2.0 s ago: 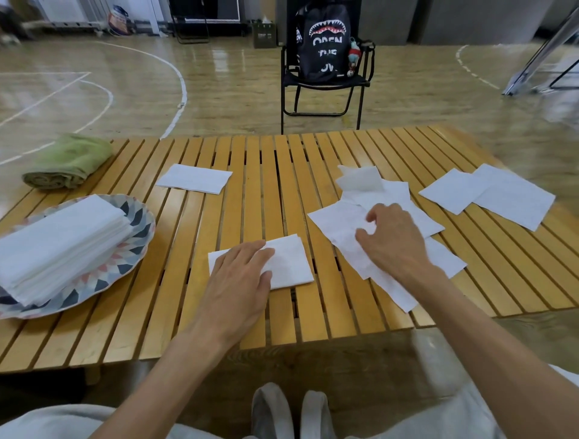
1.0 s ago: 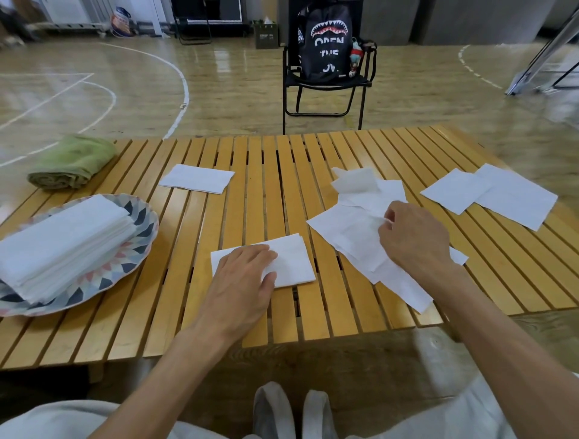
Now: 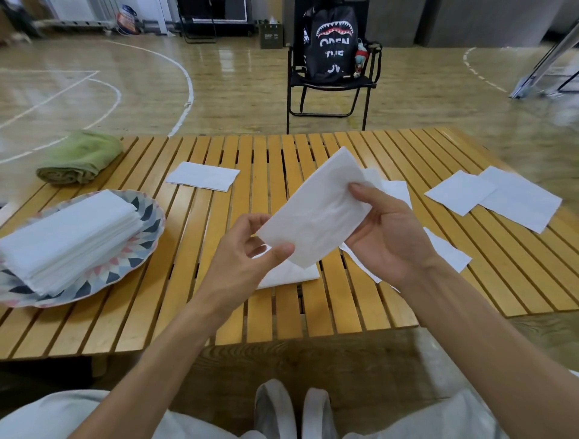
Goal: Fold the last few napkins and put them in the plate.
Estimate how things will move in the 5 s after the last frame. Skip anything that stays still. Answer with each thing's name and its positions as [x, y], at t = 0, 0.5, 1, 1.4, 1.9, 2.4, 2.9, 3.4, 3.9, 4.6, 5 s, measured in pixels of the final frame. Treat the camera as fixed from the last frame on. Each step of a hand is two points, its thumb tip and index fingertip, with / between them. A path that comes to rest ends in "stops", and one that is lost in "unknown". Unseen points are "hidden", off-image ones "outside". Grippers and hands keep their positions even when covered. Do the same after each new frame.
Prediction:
white paper napkin: [317, 210] [295, 223] [281, 258] [272, 258] [273, 259] [294, 254] [294, 254] [294, 254] [294, 254] hidden hidden
white paper napkin: [445, 252] [445, 252] [445, 252] [445, 252] [445, 252] [445, 252] [438, 263] [437, 249] [331, 203] [290, 246] [290, 224]
left hand: [296, 246]/[279, 221] [267, 231]/[275, 225] [233, 261]/[259, 243] [222, 256]/[251, 245] [223, 259]/[248, 251] [258, 267]/[272, 255] [278, 277]/[292, 265] [279, 275]/[295, 265] [268, 218]/[287, 228] [255, 224]/[265, 223] [242, 216]/[256, 200]
right hand: [347, 188]/[331, 173] [332, 207]/[334, 200] [337, 232]/[314, 234] [315, 244]/[309, 232] [311, 248]/[306, 234] [402, 229]/[406, 218] [410, 235]/[431, 235] [408, 210]/[425, 217] [365, 190]/[341, 187] [325, 219]/[321, 222] [335, 208]/[324, 199]

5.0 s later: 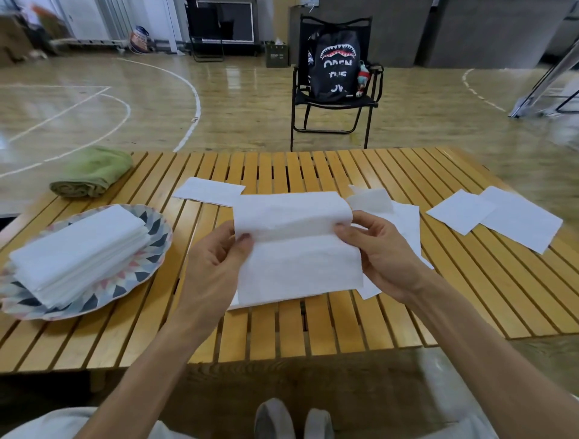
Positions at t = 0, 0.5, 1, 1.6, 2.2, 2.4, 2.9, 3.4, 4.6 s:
white paper napkin: [297, 247] [283, 269] [275, 270] [275, 276] [289, 273] stops
creased white paper napkin: [372, 202] [372, 202] [372, 202] [372, 202] [372, 202] [372, 202] [388, 196] [376, 182] [384, 195]
left hand: [248, 235]/[262, 219] [241, 244]/[257, 244] [236, 259]/[238, 240] [236, 270]/[234, 246] [274, 287]/[266, 252] [277, 288]/[267, 251] [279, 274]/[269, 238] [277, 272]/[273, 233] [285, 266]/[277, 231]
right hand: [338, 228]/[328, 219] [320, 243]/[314, 239] [308, 258]/[308, 234] [306, 265]/[306, 240] [290, 281]/[286, 251] [297, 263]/[294, 245] [383, 214]/[404, 203] [372, 198]/[381, 196] [405, 207]/[411, 197]

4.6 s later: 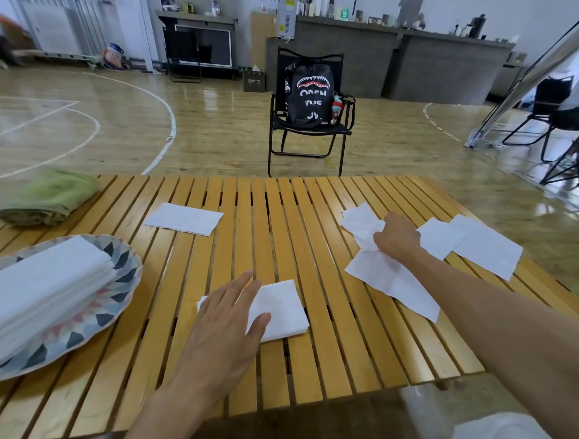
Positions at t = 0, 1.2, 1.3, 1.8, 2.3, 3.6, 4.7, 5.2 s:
creased white paper napkin: [364, 225] [287, 295] [284, 296] [274, 308] [278, 311] [266, 293] [260, 311] [255, 318]
left hand: [267, 305]/[259, 266] [252, 279]/[256, 277] [246, 276]/[252, 273] [233, 267]/[254, 266] [249, 284]/[250, 280] [235, 292]/[238, 274] [227, 317]/[226, 283] [244, 325]/[247, 290]
right hand: [383, 236]/[388, 226] [335, 235]/[301, 256] [336, 243]/[296, 259] [299, 293]/[288, 294] [309, 274]/[297, 285] [302, 289]/[303, 265] [287, 314]/[289, 288] [268, 330]/[261, 294]

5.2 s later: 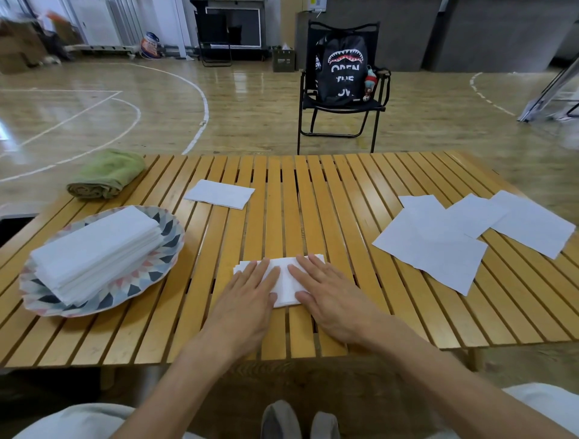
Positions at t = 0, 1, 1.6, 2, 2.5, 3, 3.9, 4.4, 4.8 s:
white paper napkin: [432, 251] [432, 251] [444, 248] [444, 247] [470, 265] [463, 254] [454, 258] [438, 256] [419, 255]
left hand: [275, 286]/[277, 256] [392, 269]/[392, 251] [427, 252]/[418, 256] [421, 262]/[417, 269] [422, 253]/[405, 248] [427, 238]/[423, 223] [421, 236]/[416, 217] [405, 231]/[408, 228] [410, 233]/[407, 222]
right hand: [296, 292]/[290, 260] [427, 233]/[415, 226] [444, 228]/[450, 231] [455, 224]/[455, 223] [488, 234]/[481, 207] [514, 231]/[501, 213] [507, 248]/[485, 225] [498, 244]/[481, 227] [443, 267]/[445, 212]

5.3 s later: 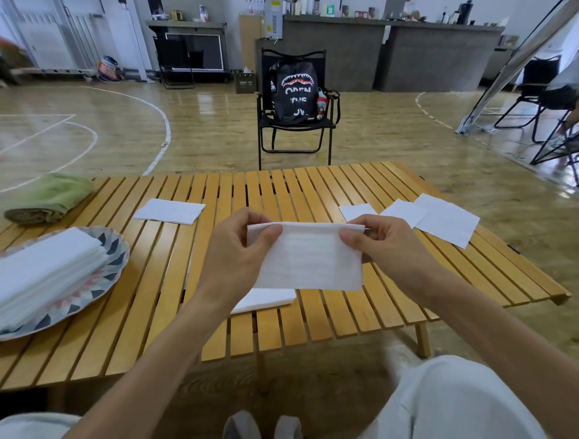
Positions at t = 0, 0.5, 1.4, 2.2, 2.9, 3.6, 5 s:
white paper napkin: [309, 256] [255, 272] [259, 281] [259, 281] hidden hidden hidden
small stack of folded napkins: [263, 300] [263, 300] [263, 300] [263, 300] [198, 289] outside [57, 251]
left hand: [279, 222]/[274, 226] [220, 256]/[217, 246] [250, 267]/[246, 242] [255, 275]/[250, 252] [208, 292]/[198, 274] outside [165, 223]/[164, 213]
right hand: [344, 232]/[338, 236] [285, 259]/[284, 242] [265, 261]/[266, 242] [258, 273]/[257, 253] [238, 282]/[243, 274] [54, 220]/[71, 204] [181, 209]/[184, 217]

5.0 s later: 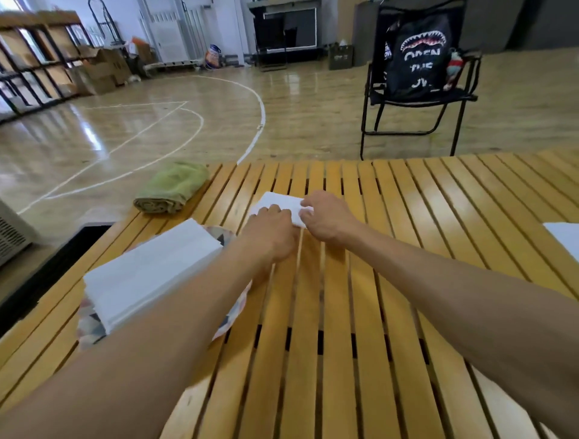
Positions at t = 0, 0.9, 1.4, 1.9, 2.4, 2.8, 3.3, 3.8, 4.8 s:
folded white napkin: [281, 206] [406, 316] [487, 389] [487, 389] [487, 389] [487, 389] [487, 389] [487, 389] hidden
folded white napkin: [565, 238] [565, 238] [565, 238] outside [554, 259] [505, 304] [439, 323] [435, 338] [429, 347]
left hand: [288, 229]/[286, 215] [460, 374]/[444, 351] outside/[553, 324] outside outside/[538, 274] [532, 289]/[519, 286] [413, 307]/[411, 333] [398, 319]/[391, 330] outside
right hand: [304, 211]/[304, 219] [456, 338]/[428, 304] outside outside outside outside [513, 320]/[523, 285] [501, 333]/[495, 296] outside

